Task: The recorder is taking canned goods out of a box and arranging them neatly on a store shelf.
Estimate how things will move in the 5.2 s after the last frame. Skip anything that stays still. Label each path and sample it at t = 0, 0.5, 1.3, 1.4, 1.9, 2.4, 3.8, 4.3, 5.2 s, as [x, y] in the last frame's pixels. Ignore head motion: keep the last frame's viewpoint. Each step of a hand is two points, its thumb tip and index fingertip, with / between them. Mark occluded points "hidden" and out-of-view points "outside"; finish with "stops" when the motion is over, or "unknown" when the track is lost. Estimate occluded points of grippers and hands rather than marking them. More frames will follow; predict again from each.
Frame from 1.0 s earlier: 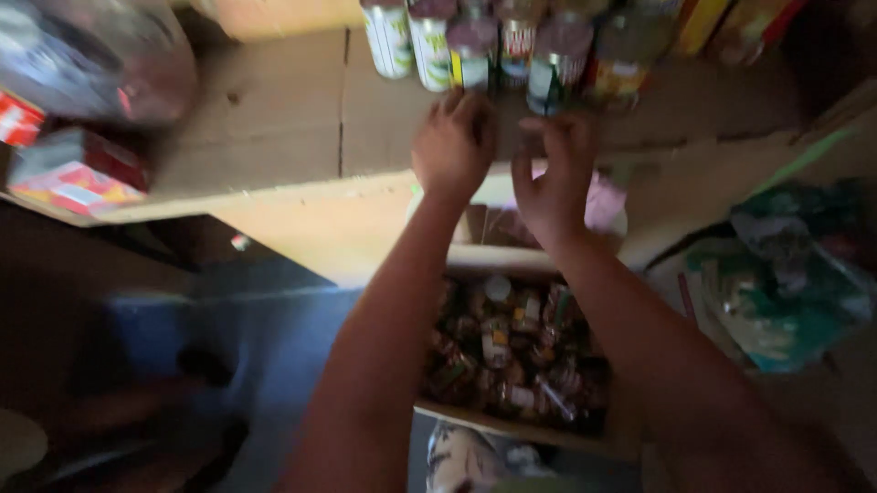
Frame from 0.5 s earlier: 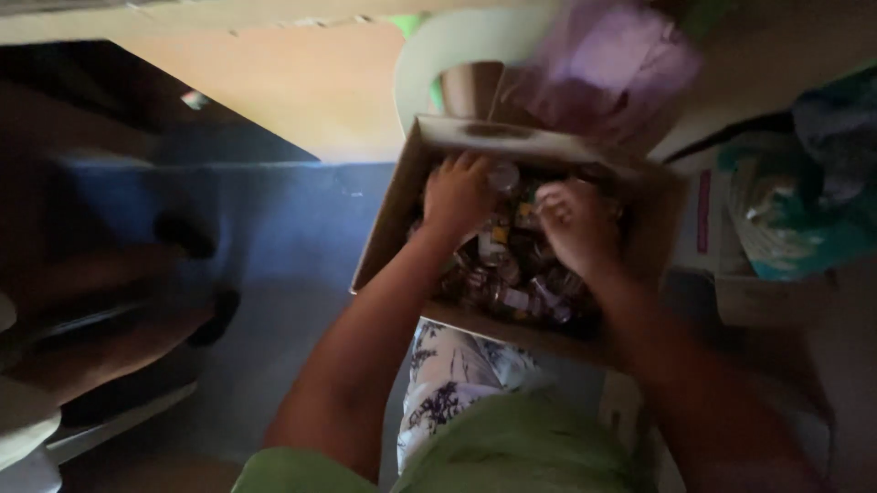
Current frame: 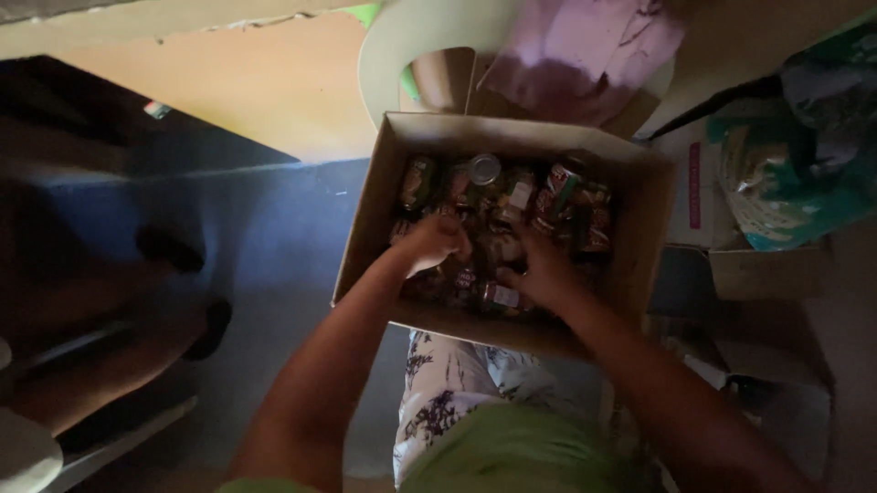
green can with yellow stripe: hidden hidden [536, 236] [533, 235] [528, 243] [529, 242] outside outside outside
left hand: [464, 243]/[466, 247] [506, 184]/[485, 146] [450, 177]/[440, 153] [465, 185]/[455, 159] [473, 179]/[449, 187] [470, 206]/[446, 203] outside outside outside
right hand: [499, 270]/[510, 215] [501, 261]/[508, 232] [522, 252]/[518, 231] [520, 236]/[526, 224] [512, 248]/[526, 225] [513, 249]/[535, 220] outside outside outside

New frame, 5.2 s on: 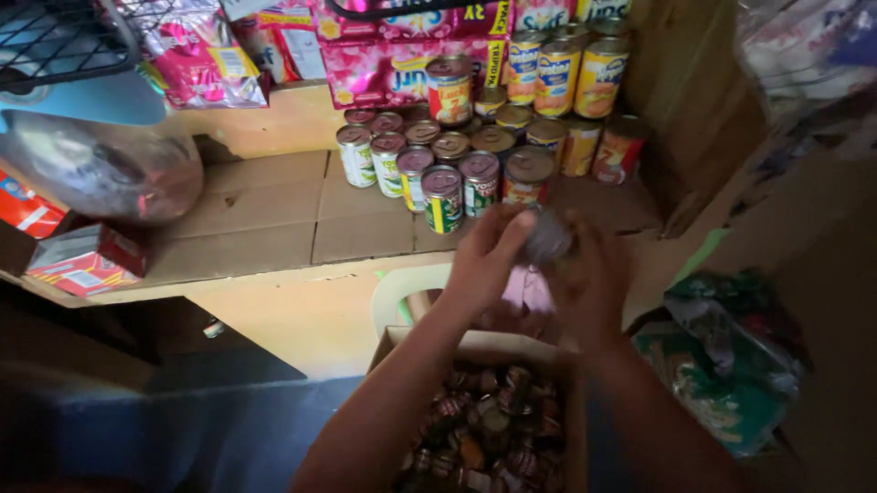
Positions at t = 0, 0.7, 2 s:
red can with green stripe: [543, 240] [560, 221] hidden
left hand: [529, 222]/[525, 218] [545, 252]/[553, 232] [459, 450]/[441, 443]
right hand: [537, 263]/[566, 218] [578, 218]/[581, 207] [534, 431]/[527, 411]

